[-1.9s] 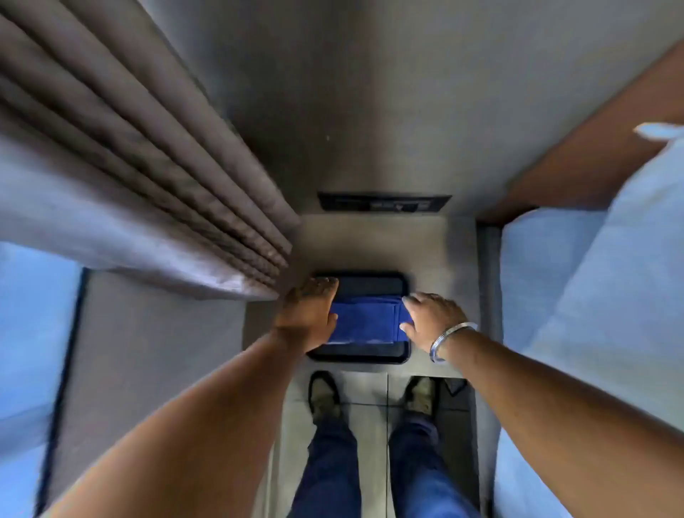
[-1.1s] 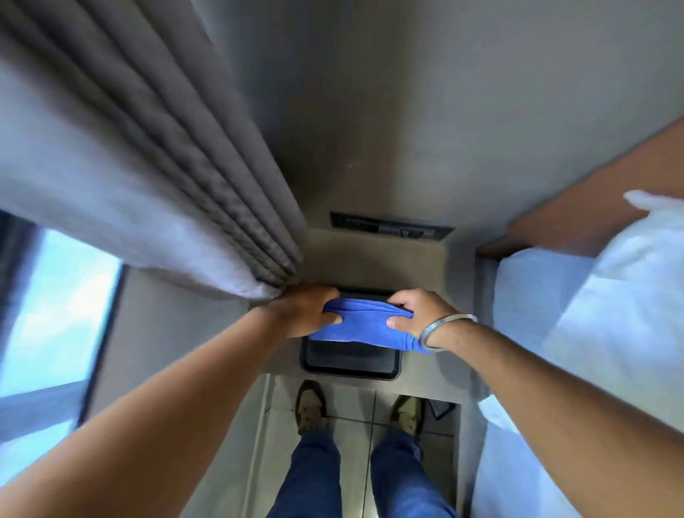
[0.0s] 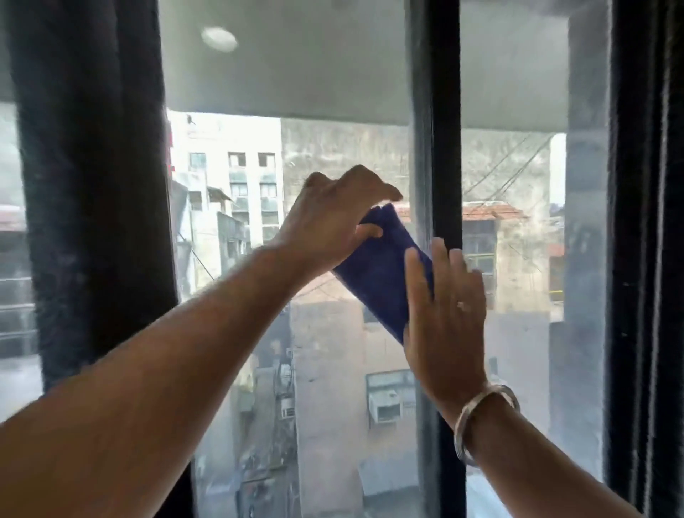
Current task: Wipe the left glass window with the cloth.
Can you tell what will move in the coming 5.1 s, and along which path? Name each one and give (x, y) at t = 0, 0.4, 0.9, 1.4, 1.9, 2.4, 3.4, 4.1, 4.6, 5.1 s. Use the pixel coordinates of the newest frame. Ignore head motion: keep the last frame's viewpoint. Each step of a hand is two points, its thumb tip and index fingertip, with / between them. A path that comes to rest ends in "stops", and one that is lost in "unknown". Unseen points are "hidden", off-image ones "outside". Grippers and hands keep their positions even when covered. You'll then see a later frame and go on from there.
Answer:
folded blue cloth: (393, 278) (399, 264) (372, 256) (377, 262) (383, 266) (398, 325) (285, 362) (287, 380) (283, 465) (336, 371)
left hand: (380, 230)/(396, 194) (250, 220)/(213, 160) (199, 266)/(168, 216) (201, 265)/(172, 215) (193, 266)/(170, 213) (194, 266)/(170, 214) (222, 204)/(196, 149) stops
right hand: (425, 298)/(418, 252) (370, 293)/(370, 258) (334, 248)/(336, 199) (343, 251)/(337, 209) (359, 256)/(345, 219) (375, 316)/(349, 279) (250, 382)/(213, 348) (260, 370)/(224, 340) (259, 459)/(220, 435) (309, 403)/(266, 388)

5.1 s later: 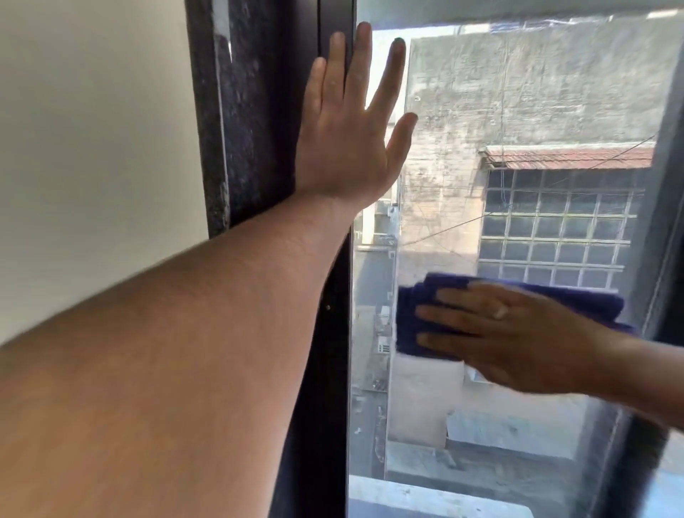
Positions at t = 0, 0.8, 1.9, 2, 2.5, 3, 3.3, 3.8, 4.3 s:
folded blue cloth: (508, 320) (442, 348) (421, 417) (455, 421) (523, 361) (512, 301) (582, 151) (604, 180) (491, 277)
left hand: (405, 112)/(389, 47) (380, 199)/(362, 151) (382, 202)/(364, 152) (380, 202)/(362, 152) (379, 206)/(363, 155) (380, 201)/(366, 149) (382, 201)/(366, 149) (401, 165)/(364, 99) (377, 87)/(342, 17)
right hand: (469, 346)/(424, 321) (404, 360)/(370, 322) (397, 392)/(362, 358) (434, 394)/(391, 368) (483, 376)/(432, 351) (474, 319)/(422, 292) (515, 135)/(508, 68) (552, 164)/(539, 105) (455, 307)/(401, 278)

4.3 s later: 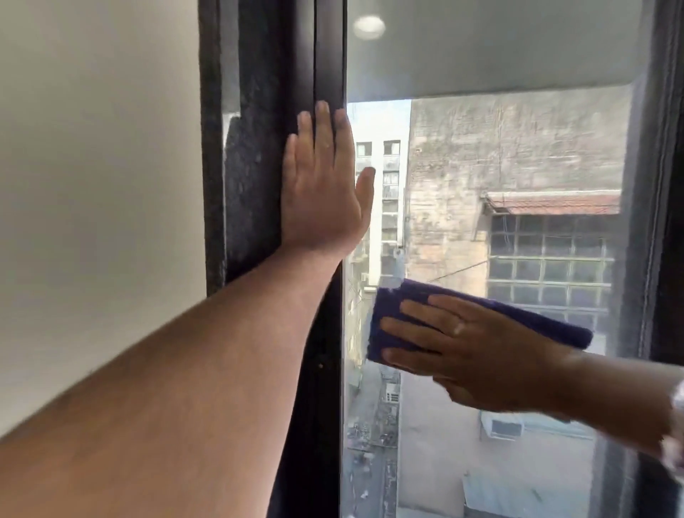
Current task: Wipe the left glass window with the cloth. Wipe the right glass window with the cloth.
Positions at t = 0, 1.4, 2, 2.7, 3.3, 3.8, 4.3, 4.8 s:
folded blue cloth: (476, 336) (487, 349) outside outside outside outside outside outside
left hand: (363, 168)/(333, 113) (437, 314)/(449, 267) outside outside outside outside outside outside
right hand: (443, 366)/(390, 336) (465, 339)/(506, 317) outside outside outside/(674, 282) outside outside outside

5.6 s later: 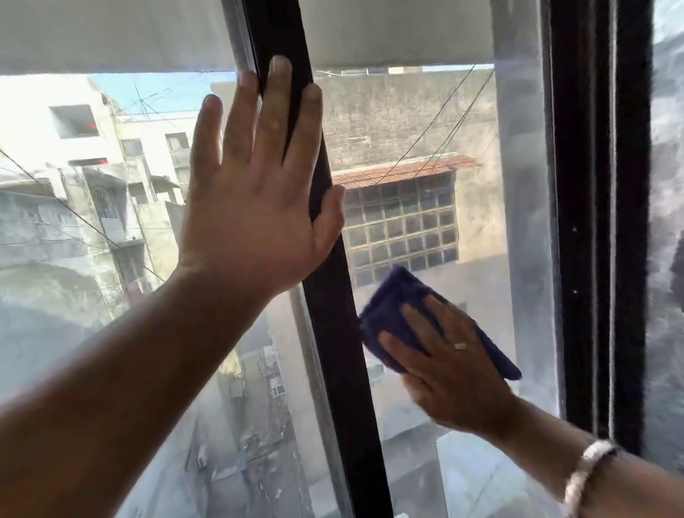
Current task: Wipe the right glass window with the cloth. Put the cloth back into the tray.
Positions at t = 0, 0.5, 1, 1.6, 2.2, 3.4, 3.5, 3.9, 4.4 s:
folded blue cloth: (435, 342) (474, 333) (544, 338) (537, 269) (518, 226) (459, 305) (438, 351) (457, 365) outside
left hand: (339, 179)/(305, 78) (335, 177)/(304, 79) (381, 201)/(333, 94) (364, 197)/(325, 99) (326, 183)/(275, 72) (309, 183)/(268, 80) (311, 183)/(280, 89) (423, 319)/(447, 278) outside
right hand: (399, 357)/(381, 320) (442, 326)/(433, 294) (524, 310)/(522, 279) (514, 241)/(529, 201) (502, 192)/(518, 152) (417, 304)/(414, 254) (408, 378)/(377, 338) (447, 358)/(493, 320) outside

